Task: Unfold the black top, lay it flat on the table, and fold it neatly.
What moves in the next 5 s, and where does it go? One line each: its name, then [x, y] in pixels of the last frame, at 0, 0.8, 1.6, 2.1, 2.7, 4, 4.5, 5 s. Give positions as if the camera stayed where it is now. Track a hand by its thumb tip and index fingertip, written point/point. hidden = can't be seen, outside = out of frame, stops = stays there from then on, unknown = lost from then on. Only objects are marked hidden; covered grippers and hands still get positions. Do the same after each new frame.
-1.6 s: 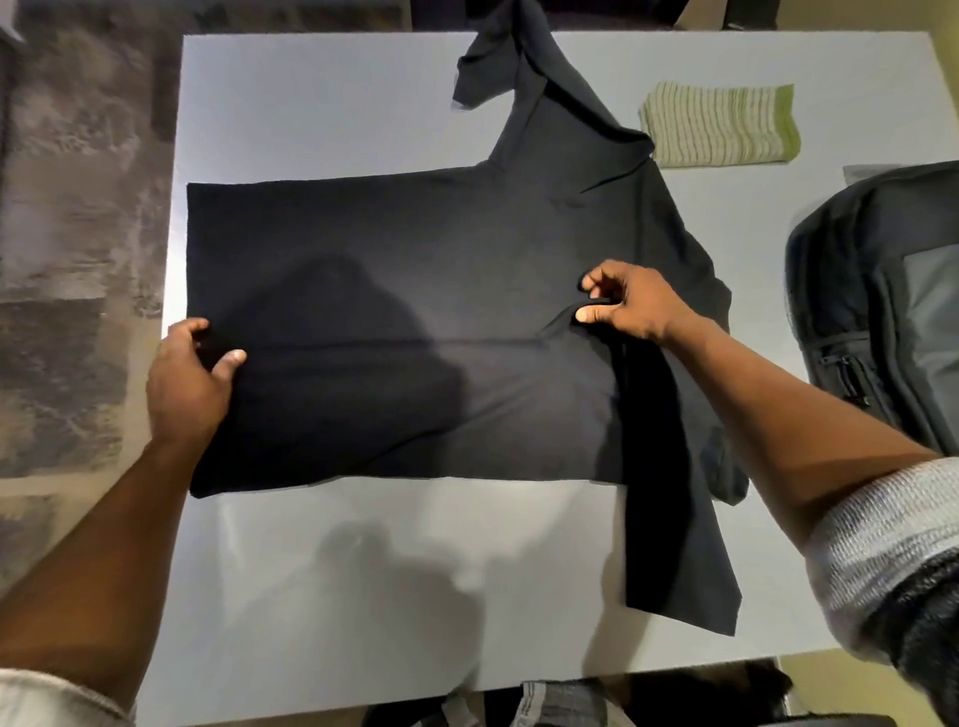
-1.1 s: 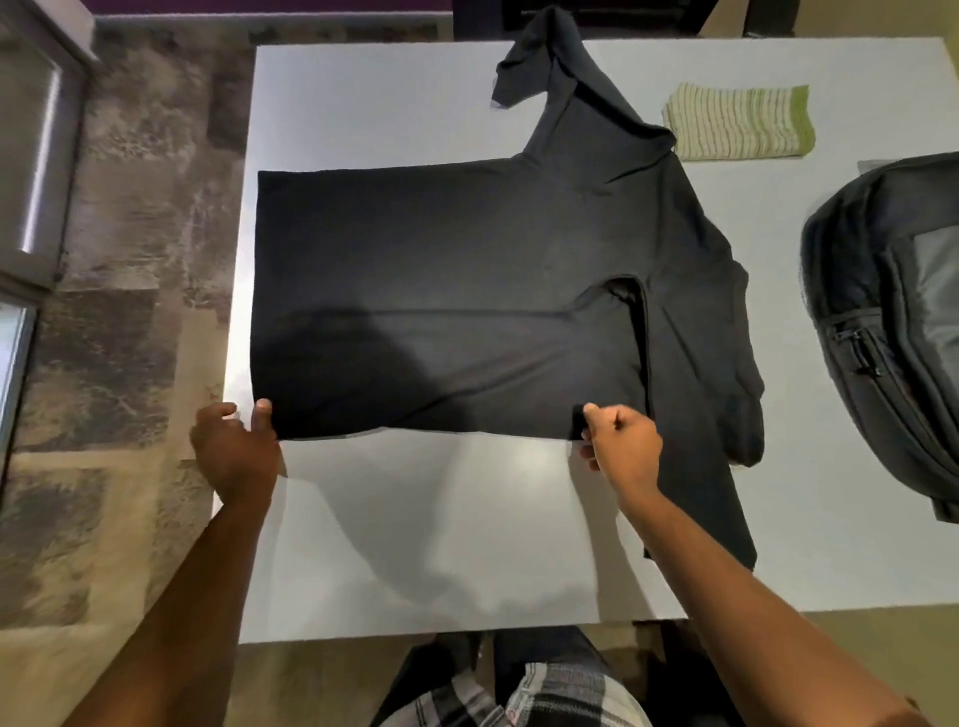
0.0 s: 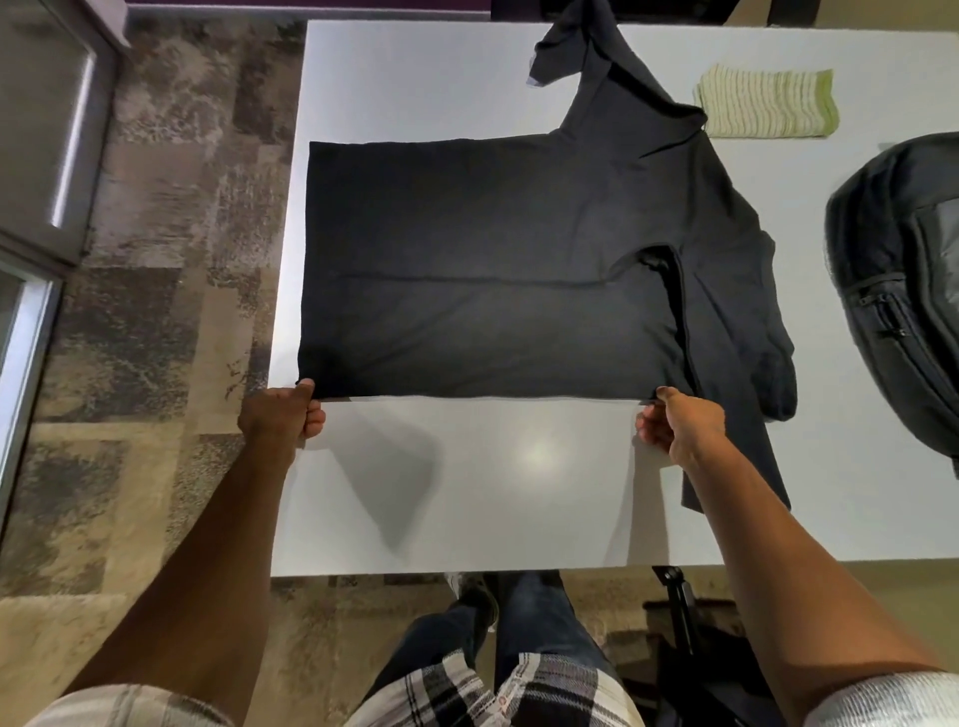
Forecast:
left hand: [302, 382]/[306, 406] [370, 316]/[354, 278] [414, 341]/[398, 297] [434, 356]/[418, 311] [524, 404]/[499, 356] [639, 427]/[629, 413] [443, 284]/[434, 277] [373, 294]/[355, 288]
right hand: [655, 393]/[650, 407] [622, 308]/[646, 279] [565, 326]/[585, 285] [573, 356]/[588, 316] [661, 412]/[670, 380] [667, 429]/[656, 425] [672, 351]/[635, 365] [674, 309]/[685, 319]

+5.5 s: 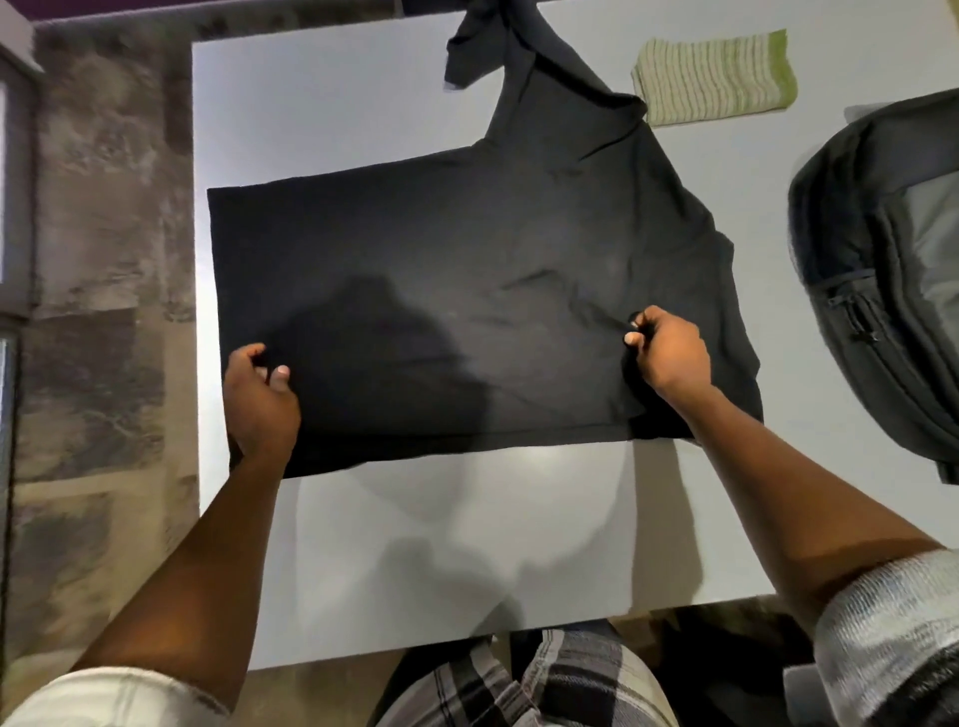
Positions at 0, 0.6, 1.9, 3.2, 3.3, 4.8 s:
black long-sleeved top: [482, 300] [477, 296] [477, 296] [480, 302] [484, 300] [508, 285]
left hand: [273, 371]/[252, 350] [445, 365]/[410, 321] [368, 399]/[330, 358] [673, 436]/[678, 380] [690, 439]/[698, 383] [688, 394]/[685, 375]
right hand: [642, 334]/[638, 332] [557, 316]/[580, 275] [612, 370]/[642, 328] [717, 452]/[745, 390] [724, 444]/[740, 390] [722, 395]/[711, 370]

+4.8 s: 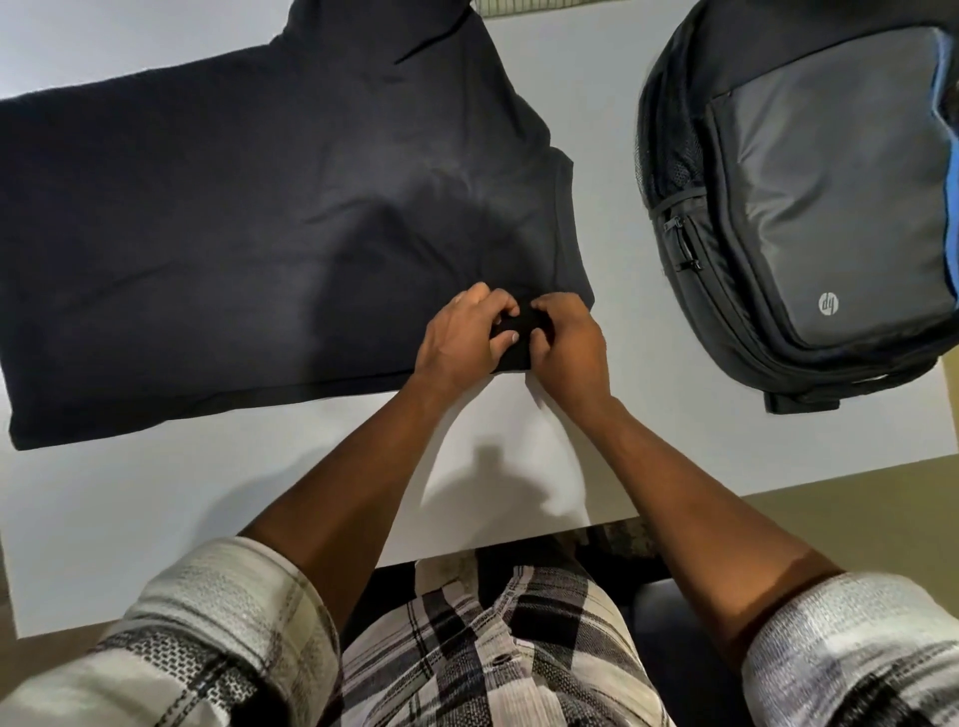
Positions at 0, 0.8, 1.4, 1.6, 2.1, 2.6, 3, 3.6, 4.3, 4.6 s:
black long-sleeved top: [300, 217] [300, 233] [295, 229] [300, 240] [318, 283] [304, 297] [313, 297] [289, 301] [314, 345] [316, 349]
left hand: [512, 334]/[509, 313] [261, 319]/[214, 280] [157, 341]/[106, 298] [162, 354]/[109, 312] [177, 399]/[124, 356] [89, 263]/[38, 198] [50, 192]/[24, 159] outside [34, 371]/[59, 332] [45, 391]/[45, 350]
right hand: [543, 334]/[535, 307] [443, 305]/[465, 256] [375, 277]/[392, 224] [379, 289]/[396, 234] [393, 338]/[413, 282] [318, 195]/[315, 147] [306, 128]/[314, 109] [332, 142]/[325, 120] [413, 294]/[400, 274] [402, 327]/[399, 305]

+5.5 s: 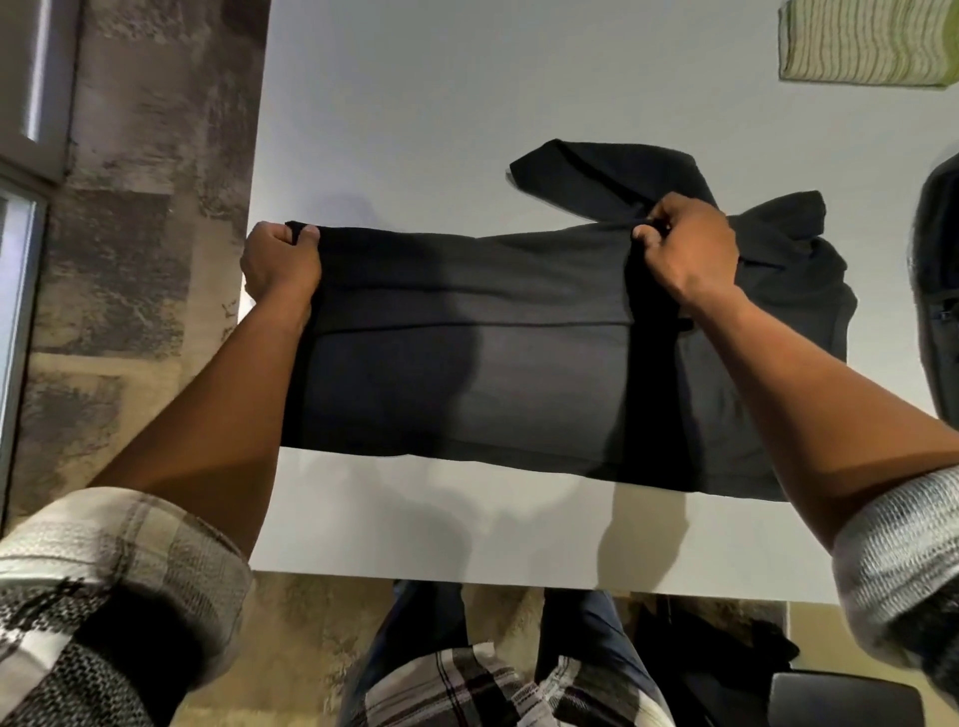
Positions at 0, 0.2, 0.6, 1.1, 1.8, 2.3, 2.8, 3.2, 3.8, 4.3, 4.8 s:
black long-sleeved top: [569, 352] [566, 341] [565, 344] [565, 344] [565, 344] [584, 348] [623, 346] [626, 341] [589, 344] [571, 349] [573, 347]
left hand: [304, 224]/[296, 240] [290, 221]/[279, 227] [449, 270]/[435, 221] [472, 312]/[438, 256] [402, 344]/[364, 299] [650, 212]/[645, 200] [701, 156]/[677, 180] [646, 108]/[584, 95] [607, 165]/[562, 174] [592, 121]/[537, 79] [581, 129]/[574, 125]
right hand: [646, 225]/[654, 225] [664, 222]/[669, 223] [567, 268]/[577, 222] [576, 311]/[606, 261] [689, 382]/[701, 342] [727, 258]/[747, 214] [795, 211]/[779, 221] [784, 274]/[769, 270] [758, 301]/[761, 289] [806, 237]/[818, 260] [773, 243]/[786, 250]

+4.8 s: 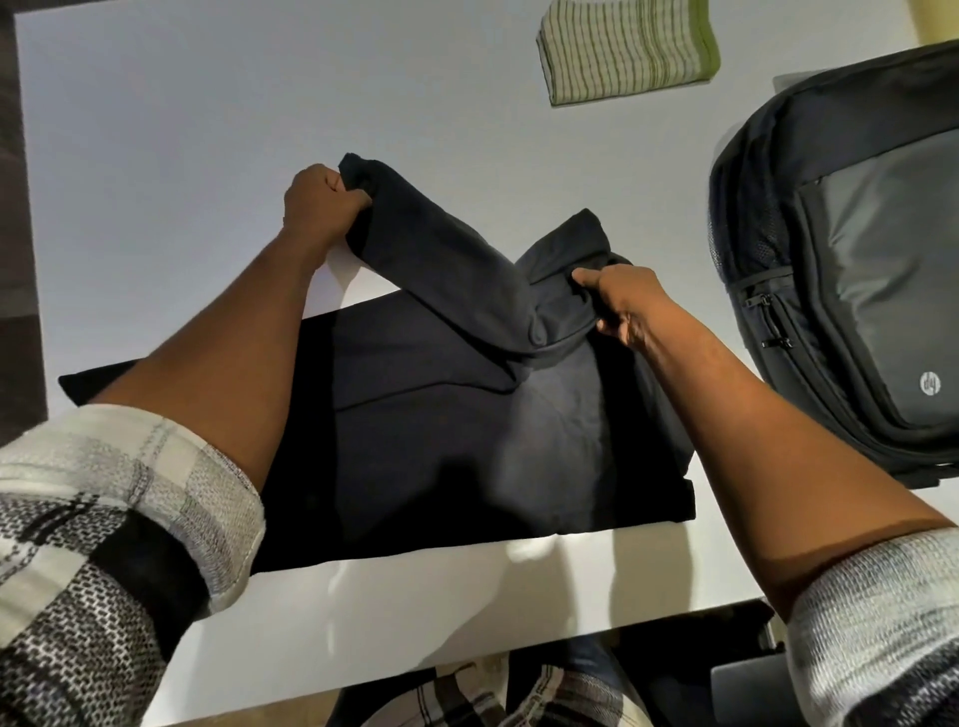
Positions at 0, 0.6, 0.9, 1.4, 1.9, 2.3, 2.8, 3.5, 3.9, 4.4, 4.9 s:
left hand: [359, 202]/[342, 204] [187, 357]/[192, 329] [217, 437]/[222, 443] [127, 425]/[132, 412] [123, 409]/[134, 400] [119, 422]/[116, 414] [307, 376]/[317, 357] [489, 369]/[467, 369] [435, 334]/[436, 339] [504, 367]/[476, 301] [391, 359]/[359, 315]
right hand: [573, 271]/[586, 275] [603, 303]/[605, 300] [593, 334]/[602, 338] [609, 312]/[611, 297] [611, 307]/[614, 289] [610, 350]/[612, 334] [552, 344]/[547, 334] [554, 380]/[570, 396] [557, 401]/[578, 408] [531, 325]/[554, 283] [480, 343]/[510, 298]

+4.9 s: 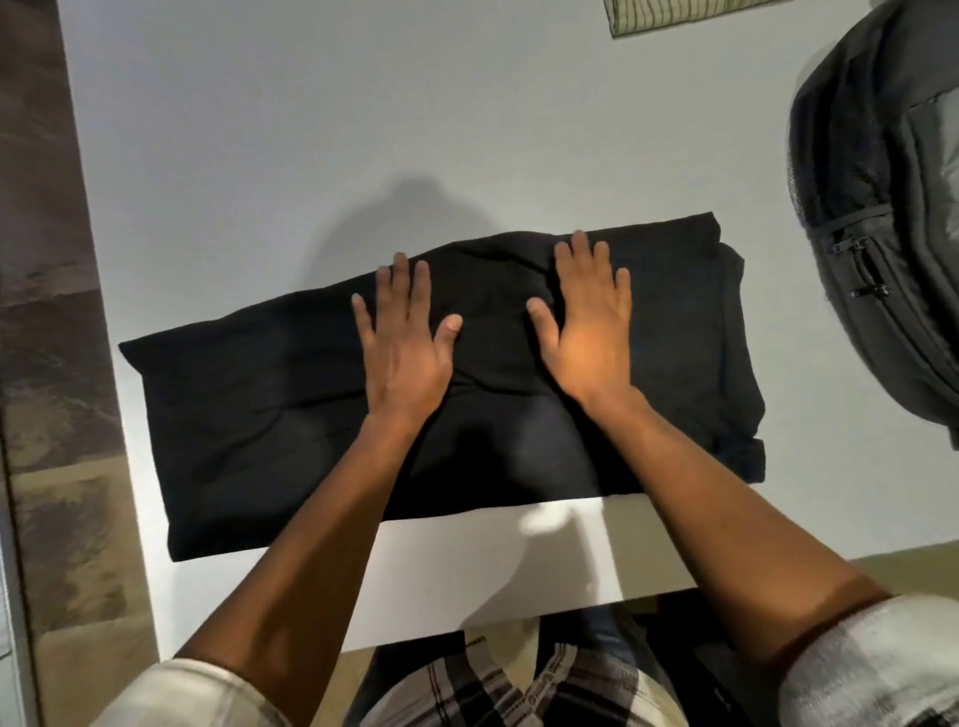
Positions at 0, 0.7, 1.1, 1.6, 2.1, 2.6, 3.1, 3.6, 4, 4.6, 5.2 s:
black long-sleeved top: [453, 378] [453, 378] [451, 385] [444, 386] [435, 392] [446, 383] stops
left hand: [449, 316]/[413, 272] [217, 393]/[172, 356] [184, 413]/[145, 406] [170, 401]/[156, 398] [140, 391]/[121, 381] [418, 439]/[428, 376] [532, 380]/[544, 321] [519, 342]/[503, 275] [519, 338]/[497, 271] [498, 333]/[490, 277] [266, 390]/[232, 344]
right hand: [541, 298]/[571, 250] [501, 330]/[516, 294] [380, 407]/[382, 424] [381, 414]/[377, 427] [370, 454]/[370, 472] [513, 401]/[508, 376] [598, 348]/[604, 322] [560, 308]/[589, 264] [644, 305]/[667, 260] [554, 356]/[571, 303] [445, 357]/[458, 294]

